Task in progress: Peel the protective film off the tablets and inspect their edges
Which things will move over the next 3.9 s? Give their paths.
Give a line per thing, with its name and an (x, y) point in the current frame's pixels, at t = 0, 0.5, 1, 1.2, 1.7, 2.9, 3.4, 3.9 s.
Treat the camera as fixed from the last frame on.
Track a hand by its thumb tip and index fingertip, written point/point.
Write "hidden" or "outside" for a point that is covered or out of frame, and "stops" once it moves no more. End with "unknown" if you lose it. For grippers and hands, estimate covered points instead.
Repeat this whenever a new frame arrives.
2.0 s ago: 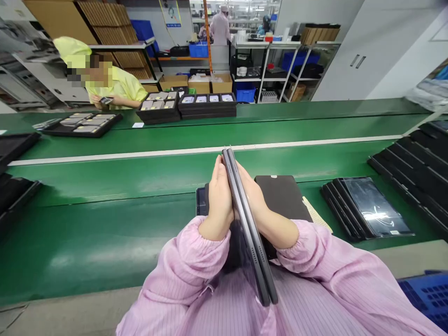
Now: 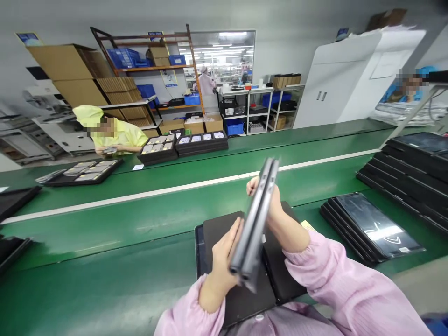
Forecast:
grey tablet in clear film: (250, 217) hidden hidden hidden (195, 248) (256, 246) (251, 247) (234, 235)
grey tablet in clear film: (261, 220) (234, 245) (247, 253) (247, 256) (286, 201) (297, 241) stops
right hand: (257, 173)/(243, 189) (235, 263)/(251, 273) (280, 242)/(282, 242) (269, 249)/(266, 239) (286, 224)/(282, 213) unknown

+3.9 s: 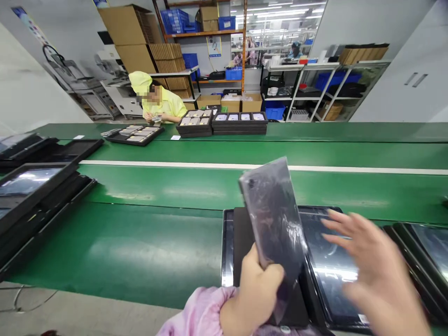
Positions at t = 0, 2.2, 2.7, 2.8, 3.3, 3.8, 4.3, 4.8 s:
grey tablet in clear film: (275, 233) (364, 252) (370, 219) (408, 235) outside outside outside outside
grey tablet in clear film: (333, 266) (331, 211) (354, 167) (373, 170) outside outside outside outside
black foam sheet: hidden (354, 198) (377, 162) (397, 167) outside outside outside outside
black foam sheet: (245, 247) (342, 227) (355, 173) (379, 175) outside outside outside outside
left hand: (282, 275)/(283, 249) (320, 246)/(303, 242) (346, 231)/(317, 207) (379, 252)/(330, 215) outside outside outside outside

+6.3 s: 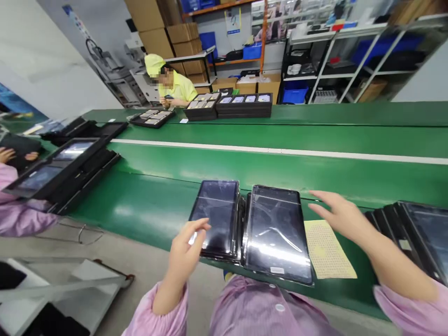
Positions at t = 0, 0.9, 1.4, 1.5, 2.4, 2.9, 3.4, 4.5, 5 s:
grey tablet in clear film: (214, 217) (222, 230) (222, 234) (221, 232) (212, 208) (212, 208) (212, 208) (210, 216) (189, 178)
grey tablet in clear film: (277, 231) (277, 231) (277, 231) (277, 231) (274, 229) (268, 230) (268, 230) (287, 235) (208, 214)
left hand: (202, 230)/(209, 222) (197, 213)/(193, 219) (206, 193)/(209, 182) unknown
right hand: (310, 200)/(309, 191) (227, 227)/(218, 222) (224, 199)/(227, 204) (230, 184)/(230, 190) (295, 193)/(292, 188) (330, 206)/(329, 210) (290, 241)/(279, 237) (299, 214)/(307, 212) (220, 198)/(231, 190)

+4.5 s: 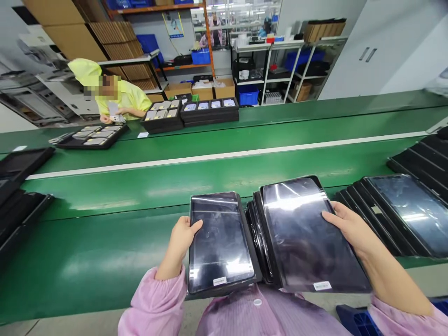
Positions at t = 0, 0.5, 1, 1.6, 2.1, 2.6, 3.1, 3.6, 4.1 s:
grey tablet in clear film: (218, 241) (186, 206) (224, 213) (218, 294) (210, 300) (255, 244) (228, 236) (221, 226) (220, 225)
grey tablet in clear film: (311, 235) (222, 242) (224, 224) (216, 279) (211, 282) (228, 243) (220, 236) (214, 225) (214, 225)
left hand: (205, 221)/(195, 222) (186, 227)/(193, 220) (205, 264)/(162, 211) (170, 325)/(177, 281) (166, 334)/(173, 285) (199, 192)/(210, 200) (215, 187)/(217, 180) (212, 190)/(213, 184) (211, 199)/(213, 182)
right hand: (315, 211)/(315, 207) (234, 219)/(239, 205) (236, 244)/(245, 234) (246, 335)/(228, 282) outside/(225, 288) (233, 235)/(235, 227) (219, 194)/(220, 188) (214, 191)/(214, 183) (215, 198)/(215, 184)

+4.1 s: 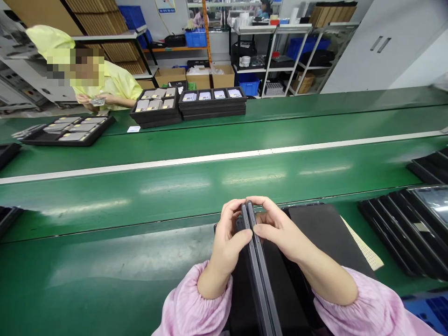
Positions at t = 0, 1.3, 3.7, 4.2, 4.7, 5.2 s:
grey tablet in clear film: (263, 269) (287, 302) outside outside (306, 316) (285, 259)
grey tablet in clear film: (255, 269) (276, 304) outside outside (281, 319) (265, 262)
left hand: (249, 232)/(245, 205) (265, 316)/(261, 267) unknown
right hand: (256, 232)/(246, 205) (288, 287)/(272, 255) outside outside outside/(306, 335) outside/(297, 297)

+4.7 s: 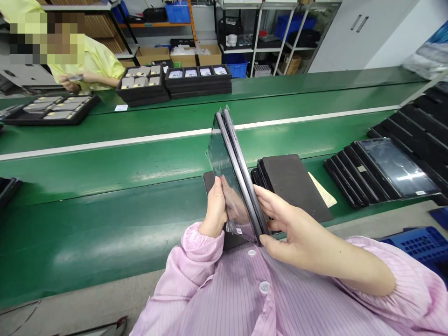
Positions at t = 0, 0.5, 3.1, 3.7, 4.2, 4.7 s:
grey tablet in clear film: (246, 175) (248, 176) (245, 185) (246, 187) (220, 170) (242, 207)
grey tablet in clear film: (232, 179) (234, 180) (235, 188) (236, 190) (214, 180) (242, 215)
right hand: (261, 239)/(245, 183) (262, 235)/(248, 183) (255, 217)/(243, 197) (258, 224)/(244, 199) (261, 212)/(250, 186) (266, 213)/(260, 202)

